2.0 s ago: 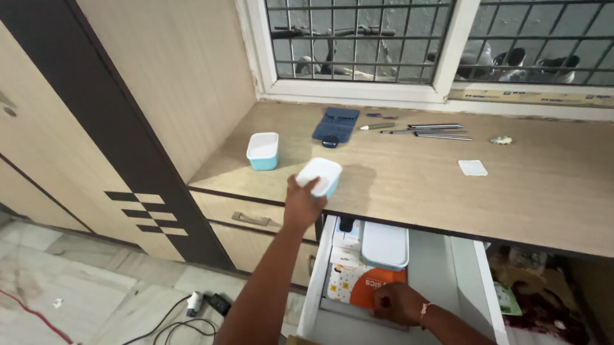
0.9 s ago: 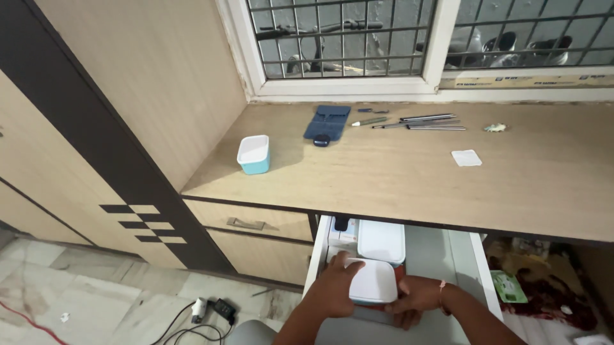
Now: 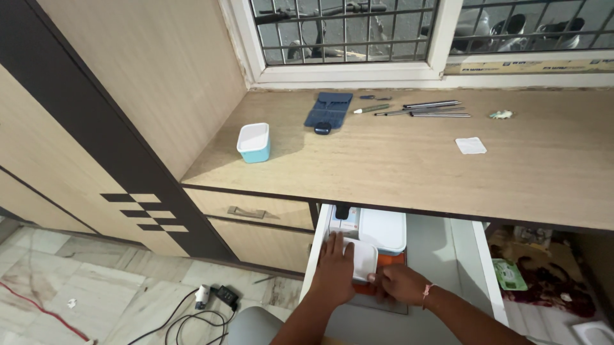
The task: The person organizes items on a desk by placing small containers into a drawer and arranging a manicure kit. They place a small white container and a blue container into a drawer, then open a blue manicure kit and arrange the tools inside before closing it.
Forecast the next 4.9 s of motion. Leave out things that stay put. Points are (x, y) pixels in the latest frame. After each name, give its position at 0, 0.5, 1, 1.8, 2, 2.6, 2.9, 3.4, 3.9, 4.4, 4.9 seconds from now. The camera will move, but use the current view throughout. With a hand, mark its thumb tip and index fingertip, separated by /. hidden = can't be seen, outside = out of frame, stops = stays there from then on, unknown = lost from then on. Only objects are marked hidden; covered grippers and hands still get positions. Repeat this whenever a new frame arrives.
left hand: (347, 285)/(348, 244) (357, 284)/(352, 239) (354, 249)/(343, 227) (362, 215)/(338, 189) (360, 223)/(341, 193) (355, 227)/(340, 192) (351, 227)/(346, 193) (358, 223)/(339, 189) (356, 226)/(343, 195) stops
right hand: (367, 275)/(379, 293) (375, 263)/(385, 264) (414, 227)/(440, 192) (407, 241)/(427, 198) stops

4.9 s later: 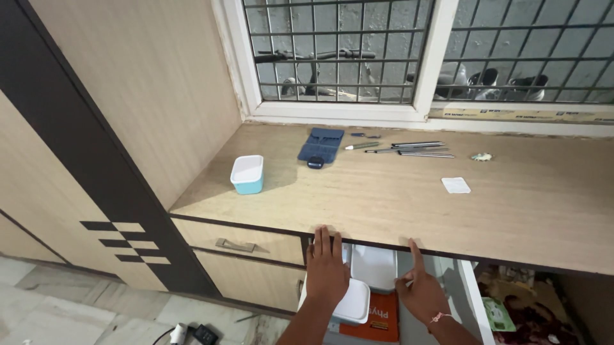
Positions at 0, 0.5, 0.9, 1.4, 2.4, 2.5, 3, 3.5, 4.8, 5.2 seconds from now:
small blue container with white lid: (248, 174) (248, 174) (248, 174) (248, 174) (248, 171) (249, 171) (246, 170) (264, 176) (378, 267) (391, 277)
left hand: (345, 266)/(336, 233) (347, 265)/(334, 230) (346, 267)/(338, 234) (346, 267)/(336, 234) (265, 176)/(228, 177) (271, 179)/(229, 179) (263, 181)/(238, 172) (275, 191)/(259, 176) (371, 299)/(361, 255) (381, 309)/(370, 266)
right hand: (398, 282)/(417, 241) (404, 274)/(417, 240) (390, 283)/(399, 247) (350, 320)/(354, 276) (357, 287)/(354, 275) (356, 289)/(355, 274) (357, 287)/(354, 277) (359, 286)/(356, 275) (414, 257)/(395, 259) (407, 259)/(405, 268)

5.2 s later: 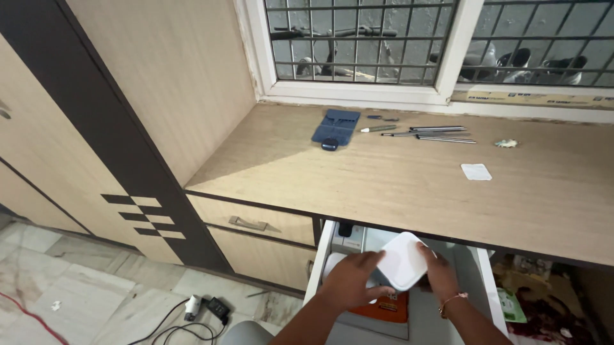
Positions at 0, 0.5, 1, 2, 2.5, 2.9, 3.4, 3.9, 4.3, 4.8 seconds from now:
small blue container with white lid: (403, 261) (418, 267) (418, 298) outside outside outside outside outside outside outside
left hand: (392, 291)/(382, 248) (384, 287)/(384, 258) (368, 269)/(361, 254) (362, 265)/(361, 255) (362, 265)/(362, 255) (364, 267)/(363, 256) (371, 263)/(358, 245) (368, 265)/(359, 244) stops
right hand: (420, 243)/(418, 253) (431, 243)/(435, 256) (413, 265)/(414, 268) outside/(394, 338) outside/(380, 325) (416, 320)/(423, 321) (423, 321)/outside (414, 327)/outside (409, 325)/(413, 333) (409, 319)/outside

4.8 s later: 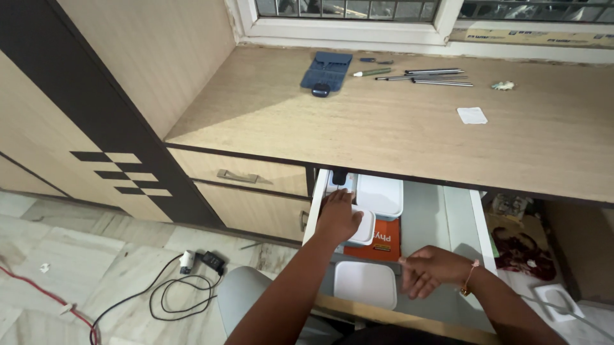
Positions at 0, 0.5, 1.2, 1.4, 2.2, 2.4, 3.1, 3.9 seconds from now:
small blue container with white lid: (366, 285) (359, 284) (347, 274) (347, 274) hidden hidden hidden hidden
white drawer with wooden front: (398, 245) (398, 245) (398, 245) (398, 245) (398, 245) (398, 245) (398, 245) (408, 184)
left hand: (360, 213)/(350, 193) (361, 213)/(351, 192) (360, 212)/(350, 192) (360, 207)/(353, 190) (336, 197)/(348, 193) (333, 199)/(343, 198) (330, 194)/(334, 193) (328, 183)/(318, 167)
right hand: (401, 258)/(408, 281) (397, 279)/(395, 292) (395, 289)/(382, 281) (417, 225)/(410, 239) (451, 211)/(440, 227) (446, 212)/(438, 223) (448, 209)/(446, 215) (482, 206)/(500, 190)

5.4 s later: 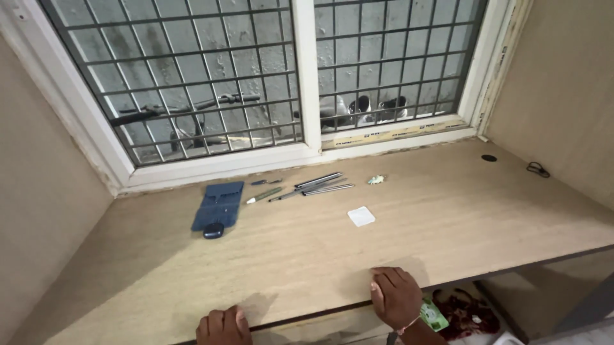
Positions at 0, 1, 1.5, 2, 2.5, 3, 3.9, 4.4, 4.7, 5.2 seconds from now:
bunch of black and silver pencils: (318, 185) (318, 185) (318, 185) (318, 185) (324, 195) (321, 195) (307, 196) (306, 199) (299, 204) (298, 209)
left hand: (242, 313)/(235, 307) (278, 326)/(242, 292) (271, 312)/(241, 281) (242, 285)/(236, 293) (256, 214)/(255, 211) (271, 206)/(269, 206) (276, 197)/(279, 197) (284, 197)/(285, 195) (284, 193)/(286, 196) (274, 190)/(289, 197)
right hand: (373, 281)/(375, 279) (359, 290)/(364, 257) (390, 243)/(383, 239) (444, 236)/(442, 234) (303, 210)/(308, 185) (305, 208)/(303, 193) (314, 186)/(314, 182) (323, 190)/(324, 183) (310, 198)/(311, 188) (302, 221)/(300, 197)

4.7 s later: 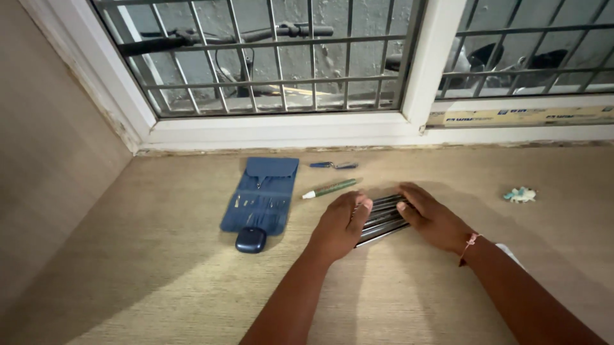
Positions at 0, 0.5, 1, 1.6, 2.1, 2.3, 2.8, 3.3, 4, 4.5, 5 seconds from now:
bunch of black and silver pencils: (384, 218) (382, 227) (379, 232) (382, 231) (388, 230) (387, 224) (437, 203) stops
blue manicure kit pouch: (261, 196) (261, 196) (261, 196) (261, 196) (261, 196) (261, 196) (261, 196) (262, 196) (260, 195) (269, 202) (286, 218)
dark blue earbuds case: (250, 240) (250, 240) (250, 240) (250, 240) (250, 240) (250, 240) (250, 240) (250, 240) (250, 240) (276, 266) (517, 202)
left hand: (367, 202)/(365, 201) (350, 192)/(365, 200) (334, 186)/(361, 202) (329, 185)/(357, 188) (315, 180)/(325, 176) (306, 173)/(300, 172) (233, 184)/(228, 179) (237, 189)/(236, 187) (260, 189)/(253, 187) (260, 192)/(253, 197) (265, 200)/(250, 182)
right hand: (399, 209)/(399, 190) (386, 248)/(384, 204) (380, 253)/(376, 217) (360, 242)/(366, 216) (357, 235)/(361, 194) (355, 238)/(361, 207) (399, 200)/(412, 174) (348, 228)/(360, 181) (283, 196)/(293, 162) (286, 285)/(273, 252) (505, 208)/(524, 196)

